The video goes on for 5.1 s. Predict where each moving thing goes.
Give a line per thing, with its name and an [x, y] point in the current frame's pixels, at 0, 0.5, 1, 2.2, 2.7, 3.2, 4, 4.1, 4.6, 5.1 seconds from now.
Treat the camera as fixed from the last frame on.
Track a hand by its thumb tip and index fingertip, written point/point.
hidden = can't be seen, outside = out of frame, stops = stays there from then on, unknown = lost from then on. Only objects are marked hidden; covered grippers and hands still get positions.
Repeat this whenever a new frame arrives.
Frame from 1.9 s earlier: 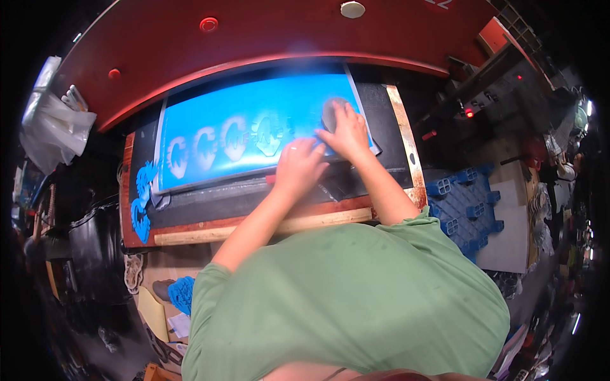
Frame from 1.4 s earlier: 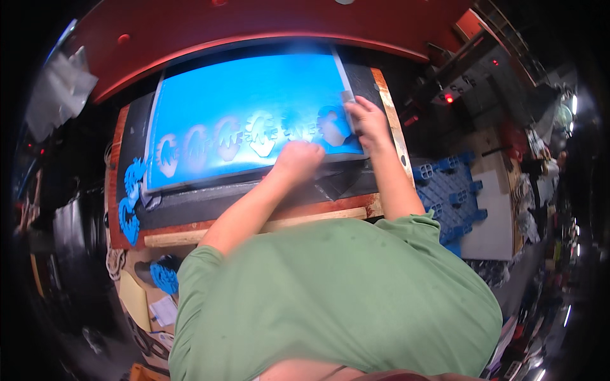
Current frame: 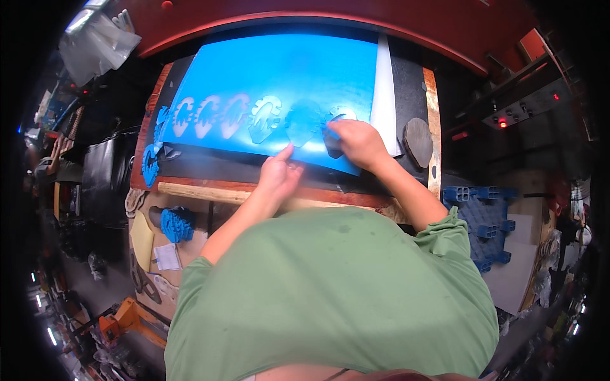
large blue sheet with cutouts: [278, 93] [275, 92] [279, 95] [254, 100] [229, 123] [229, 123] [238, 103] [235, 103] [247, 95] [258, 95]
bunch of blue toothed cutouts: [337, 129] [386, 97] [453, 83] [339, 100] [384, 121] [366, 102] [275, 97] [266, 128] [284, 101] [318, 69]
left hand: [290, 143]/[293, 141] [299, 148]/[297, 142] [294, 148]/[295, 145] [290, 156]/[282, 160] [390, 126]/[378, 123] [345, 111]/[341, 112] [262, 143]/[262, 143] [261, 140]/[263, 140] [270, 137]/[267, 138] [259, 150]/[240, 151]
right hand: [341, 136]/[332, 122] [408, 93]/[392, 83] [469, 85]/[454, 72] [352, 84]/[344, 88] [404, 114]/[396, 116] [396, 87]/[385, 89] [280, 115]/[278, 104] [275, 137]/[273, 122] [300, 86]/[303, 93] [343, 54]/[336, 57]

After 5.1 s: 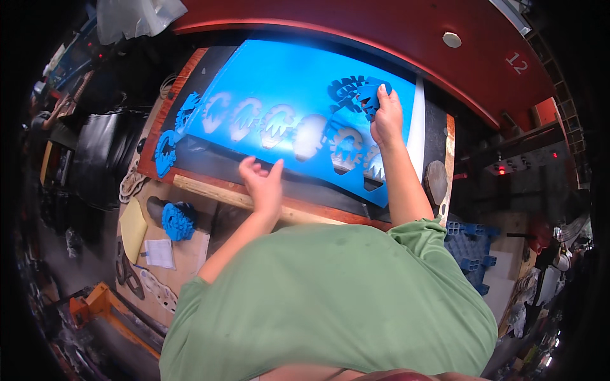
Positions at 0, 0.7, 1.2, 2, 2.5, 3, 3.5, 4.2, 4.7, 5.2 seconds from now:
large blue sheet with cutouts: [303, 107] [289, 110] stops
bunch of blue toothed cutouts: [362, 95] [406, 100] [358, 107] [317, 92] [290, 101] [294, 97] [210, 101] [244, 107] [243, 97] [237, 103]
blue toothed cutout: [188, 110] [188, 110] [188, 110] [188, 110] [166, 118] [141, 112] [99, 126] [127, 146] [138, 151] [129, 149]
left hand: [281, 160]/[259, 157] [307, 128]/[300, 128] [214, 142]/[203, 138] [227, 129]/[227, 129] [224, 120]/[216, 107] [202, 106]/[204, 100] [196, 115]/[197, 108] [197, 137]/[200, 126] [193, 135]/[198, 124] [179, 129]/[190, 117]
right hand: [383, 85]/[375, 86] [419, 98]/[409, 95] [375, 95]/[378, 101] [323, 79]/[332, 79] [296, 93]/[302, 90] [297, 90]/[304, 87] [214, 112]/[215, 97] [259, 91]/[259, 88] [253, 93]/[253, 84] [246, 100]/[246, 91]

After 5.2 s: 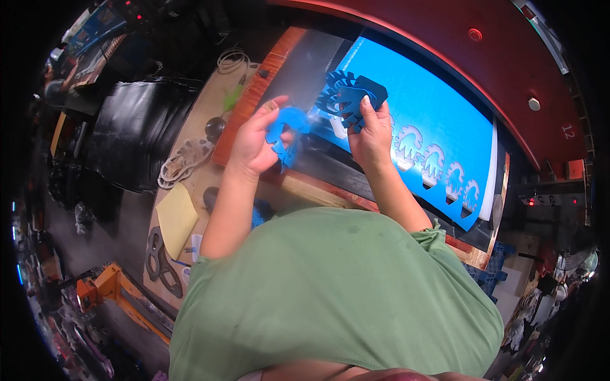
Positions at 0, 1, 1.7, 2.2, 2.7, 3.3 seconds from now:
bunch of blue toothed cutouts: [353, 98] [357, 99] [398, 97] [403, 102] [408, 109] [407, 110]
blue toothed cutout: [287, 131] [292, 123] [316, 125] [301, 124] stops
blue toothed cutout: [264, 144] [264, 144] [264, 144] [265, 128] [272, 108] [288, 73]
left hand: [273, 109]/[286, 98] [274, 103]/[282, 90] [310, 141]/[291, 132] [289, 134]/[282, 129] [246, 108]/[246, 108] [267, 70]/[269, 72]
right hand: [366, 99]/[364, 88] [374, 96]/[372, 88] [414, 99]/[413, 91] [422, 103]/[420, 97] [427, 110]/[425, 104] [427, 111]/[424, 106]

